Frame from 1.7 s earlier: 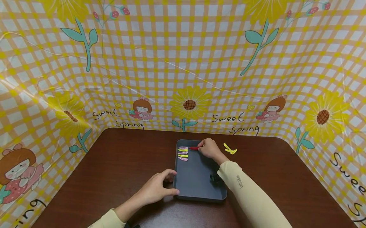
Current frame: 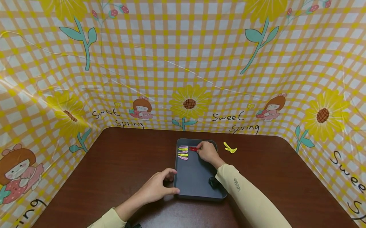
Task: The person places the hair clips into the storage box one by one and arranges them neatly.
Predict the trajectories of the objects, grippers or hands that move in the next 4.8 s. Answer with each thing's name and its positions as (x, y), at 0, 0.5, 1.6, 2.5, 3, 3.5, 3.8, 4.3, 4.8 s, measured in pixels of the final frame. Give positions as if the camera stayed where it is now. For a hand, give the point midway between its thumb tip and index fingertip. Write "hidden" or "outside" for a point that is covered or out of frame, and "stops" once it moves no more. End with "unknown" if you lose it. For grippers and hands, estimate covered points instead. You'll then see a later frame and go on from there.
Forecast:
right hand: (206, 149) (206, 148) (213, 144) (230, 144) (236, 146) (240, 149) (242, 152) stops

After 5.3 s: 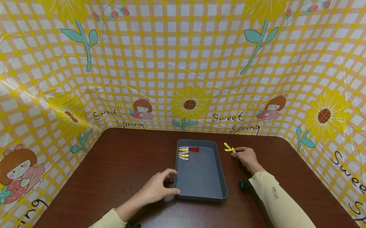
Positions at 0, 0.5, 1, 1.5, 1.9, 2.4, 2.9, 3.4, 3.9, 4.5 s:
yellow hair clip: (233, 150) (233, 150) (234, 151) (232, 152) (233, 151) (234, 151) (233, 149) (228, 145) (223, 145) (216, 145)
right hand: (241, 152) (244, 152) (244, 153) (244, 153) (246, 153) (246, 153) (244, 150) (239, 147) (235, 146) (229, 145)

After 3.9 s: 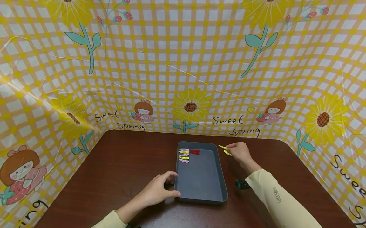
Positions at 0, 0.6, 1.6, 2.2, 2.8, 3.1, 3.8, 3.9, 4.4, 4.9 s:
yellow hair clip: (223, 148) (217, 147) (204, 146) (198, 148) (195, 151) (195, 153) stops
right hand: (235, 149) (229, 148) (216, 147) (210, 149) (207, 152) (207, 154) stops

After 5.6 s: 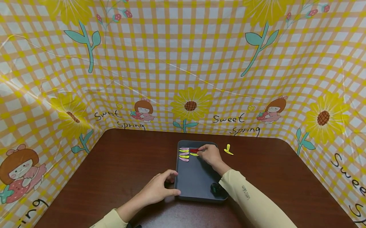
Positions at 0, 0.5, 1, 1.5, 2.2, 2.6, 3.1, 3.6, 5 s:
right hand: (208, 151) (213, 147) (221, 143) (227, 141) (234, 141) (235, 142) (236, 143) (236, 143) (239, 147)

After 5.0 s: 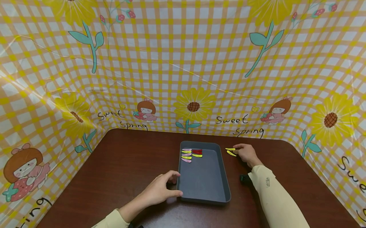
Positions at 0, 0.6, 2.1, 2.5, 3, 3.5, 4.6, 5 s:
yellow hair clip: (230, 149) (230, 149) (231, 147) (230, 146) (228, 146) (225, 145) (210, 148) (206, 150)
right hand: (242, 149) (243, 149) (243, 148) (242, 147) (241, 146) (237, 147) (223, 148) (219, 150)

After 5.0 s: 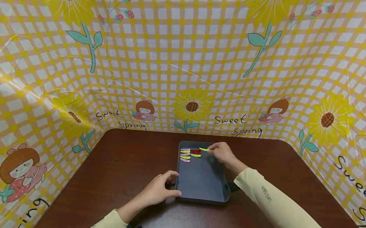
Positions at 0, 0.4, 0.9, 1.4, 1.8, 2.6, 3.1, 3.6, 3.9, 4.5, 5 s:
yellow hair clip: (205, 149) (201, 151) (197, 155) (197, 157) stops
right hand: (217, 149) (213, 152) (210, 155) (209, 157) (209, 159) (209, 159) (209, 158) (208, 156) (208, 152) (216, 146) (225, 144)

